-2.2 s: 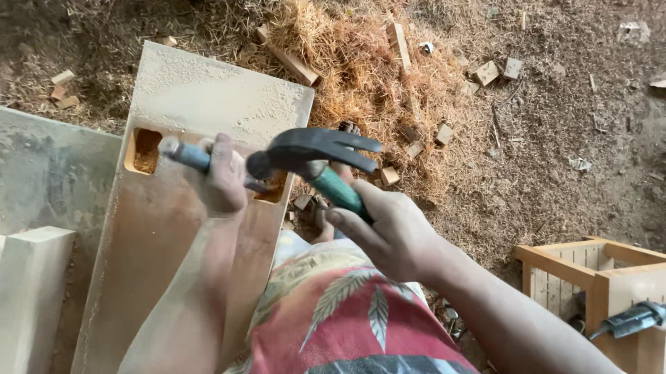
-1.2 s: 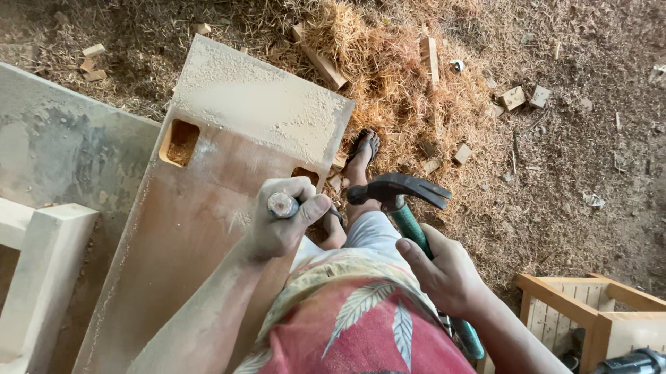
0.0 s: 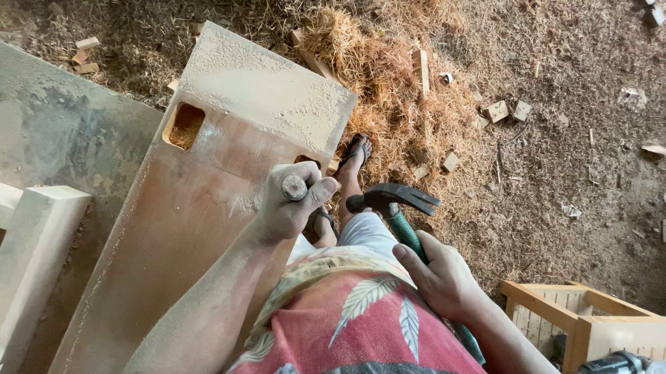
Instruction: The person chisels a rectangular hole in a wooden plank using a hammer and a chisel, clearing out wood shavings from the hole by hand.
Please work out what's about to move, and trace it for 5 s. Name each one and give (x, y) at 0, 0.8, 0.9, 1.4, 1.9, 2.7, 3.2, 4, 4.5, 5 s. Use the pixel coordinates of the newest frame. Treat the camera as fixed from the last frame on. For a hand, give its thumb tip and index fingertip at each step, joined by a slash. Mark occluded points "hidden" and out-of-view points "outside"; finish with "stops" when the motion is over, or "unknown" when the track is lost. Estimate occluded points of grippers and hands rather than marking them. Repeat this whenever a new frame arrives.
claw hammer with green handle: (402, 229) (400, 209) (400, 209) (399, 210) (392, 214) (393, 212) (395, 203) (480, 217) (416, 206) (328, 235)
chisel with blue handle: (296, 189) (281, 184) (288, 187) (290, 188) (286, 181) (287, 184) (296, 188) (291, 188) (286, 189) (279, 213)
left hand: (334, 181)/(315, 200) (315, 175)/(308, 193) (323, 178)/(311, 194) (326, 182)/(315, 196) (322, 172)/(309, 189) (323, 174)/(312, 192) (328, 182)/(316, 196) (321, 184)/(313, 199) (313, 187)/(305, 202) (311, 202)/(310, 211)
right hand: (398, 248)/(412, 257) (397, 231)/(407, 246) (397, 230)/(406, 247) (396, 229)/(406, 243) (389, 234)/(404, 246) (390, 233)/(409, 247) (393, 223)/(402, 236) (422, 262)/(404, 256) (379, 243)/(375, 240) (322, 243)/(342, 237)

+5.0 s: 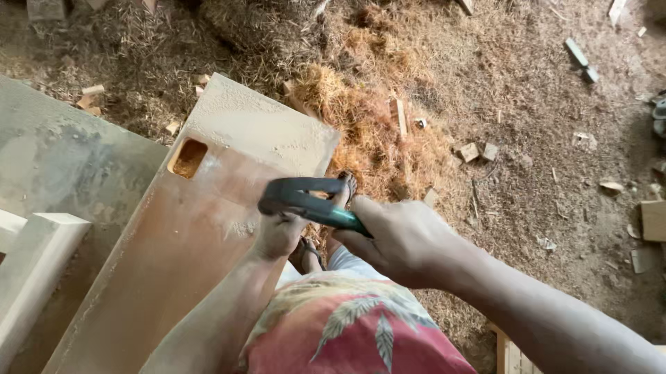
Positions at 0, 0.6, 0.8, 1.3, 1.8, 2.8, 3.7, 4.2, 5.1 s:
claw hammer with green handle: (338, 217) (348, 199) (343, 205) (387, 211) (398, 217) (393, 223) (329, 212) (323, 214) (335, 213)
chisel with blue handle: (285, 217) (294, 205) (288, 210) (257, 176) (283, 193) (284, 197) hidden hidden (286, 218)
left hand: (314, 206)/(313, 215) (314, 207)/(321, 209) (313, 198)/(318, 186) (274, 162)/(268, 176) (310, 181)/(297, 200) (311, 183)/(298, 205) (313, 198)/(315, 200) (312, 199)/(303, 211) (309, 204)/(314, 201)
right hand: (335, 221)/(349, 221) (344, 227)/(350, 215) (344, 223)/(352, 207) (384, 229)/(395, 238) (398, 234)/(405, 252) (392, 238)/(403, 251) (329, 215)/(343, 204) (335, 236)/(360, 222) (346, 234)/(369, 226)

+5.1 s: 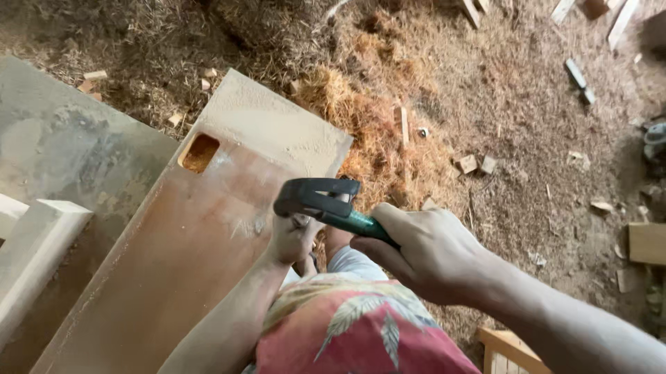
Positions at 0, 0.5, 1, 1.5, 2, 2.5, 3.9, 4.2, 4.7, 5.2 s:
claw hammer with green handle: (354, 222) (354, 204) (380, 193) (415, 226) (406, 218) (407, 241) (409, 256) (409, 251) (534, 156) (451, 158)
chisel with blue handle: (300, 221) (301, 211) (298, 194) (286, 182) (279, 178) (279, 146) (347, 147) (344, 143) (336, 152) (327, 161)
left hand: (323, 209)/(329, 206) (320, 218)/(318, 232) (324, 192)/(318, 205) (315, 174)/(304, 185) (307, 165)/(296, 179) (303, 145)/(299, 135) (368, 151)/(358, 159) (361, 151)/(354, 161) (359, 164)/(350, 167) (349, 167)/(340, 178)
right hand: (365, 244)/(387, 237) (367, 243)/(391, 238) (378, 225)/(388, 230) (414, 246)/(420, 262) (407, 236)/(426, 251) (406, 262)/(423, 269) (408, 278)/(424, 287) (410, 271)/(419, 280) (502, 183)/(477, 195) (400, 171)/(422, 176)

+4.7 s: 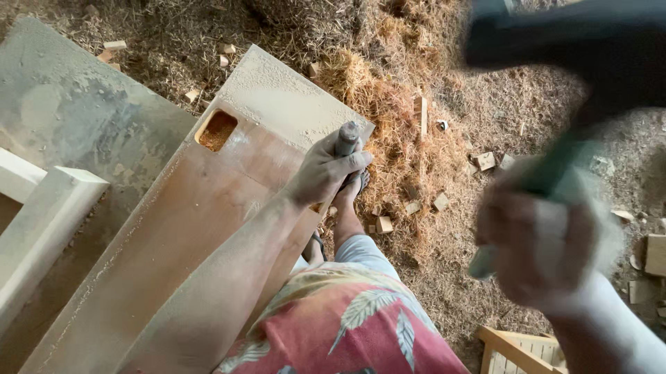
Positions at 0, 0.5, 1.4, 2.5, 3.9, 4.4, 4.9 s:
claw hammer with green handle: (562, 156) (469, 154) (513, 96) (379, 160) (423, 219) (419, 221) (416, 222)
chisel with blue handle: (344, 143) (335, 152) (336, 147) (326, 156) (334, 144) stops
left hand: (368, 158)/(358, 160) (358, 160)/(347, 171) (355, 160)/(341, 165) (347, 165)/(337, 176) (362, 132)/(353, 156) stops
right hand: (525, 183)/(495, 195) (414, 165)/(435, 172) (443, 132)/(439, 153) (387, 193)/(410, 198) (418, 239)/(425, 259) (415, 240)/(425, 261) (412, 243)/(422, 261)

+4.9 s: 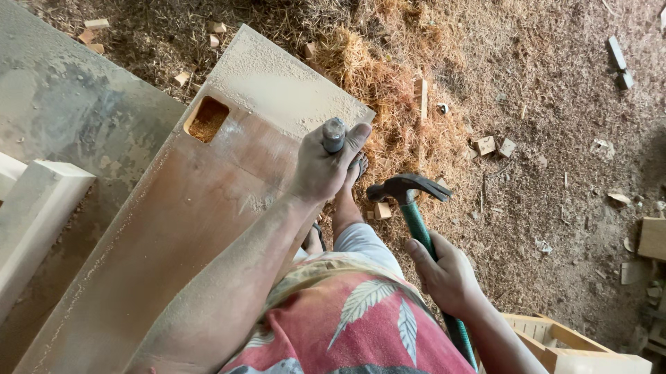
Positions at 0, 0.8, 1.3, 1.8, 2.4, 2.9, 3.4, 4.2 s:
claw hammer with green handle: (414, 221) (589, 132) (567, 134) (561, 121) (425, 175) (427, 166) (409, 169) (599, 146)
chisel with blue handle: (333, 139) (344, 131) (332, 144) (335, 149) (343, 164) (349, 161) (341, 164) (342, 157)
left hand: (362, 131)/(350, 154) (372, 128)/(374, 128) (360, 142)/(345, 164) (359, 146)/(345, 168) (366, 157)/(358, 175) (371, 164)/(363, 179) (370, 166)/(356, 183) (368, 160)/(351, 176)
right hand: (409, 243)/(419, 261) (547, 178)/(508, 184) (506, 178)/(469, 181) (481, 174)/(448, 173) (441, 205)/(458, 216) (429, 197)/(454, 209) (416, 205)/(442, 216) (502, 216)/(499, 185)

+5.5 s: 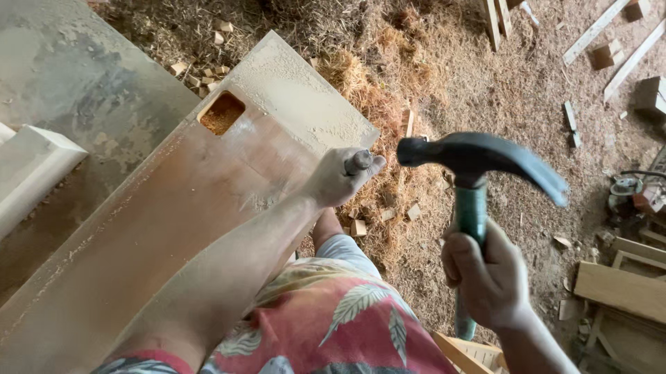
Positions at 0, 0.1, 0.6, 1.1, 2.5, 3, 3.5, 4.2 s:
claw hammer with green handle: (470, 208) (453, 213) (426, 249) (411, 231) (424, 264) (447, 235) (450, 231) (510, 284)
chisel with blue handle: (355, 164) (357, 164) (333, 178) (271, 156) (403, 211) (416, 197) (420, 191) (410, 189)
left hand: (380, 162)/(366, 178) (382, 160)/(365, 178) (353, 166)/(334, 179) (300, 137)/(285, 158) (423, 195)/(402, 204) (432, 185)/(411, 198) (434, 179)/(414, 188) (426, 178)/(413, 189)
right hand: (462, 238)/(450, 240) (445, 239)/(438, 245) (422, 269)/(422, 282) (409, 252)/(411, 266) (413, 268)/(423, 279) (440, 254)/(443, 268) (444, 252)/(447, 264) (543, 202)/(528, 211)

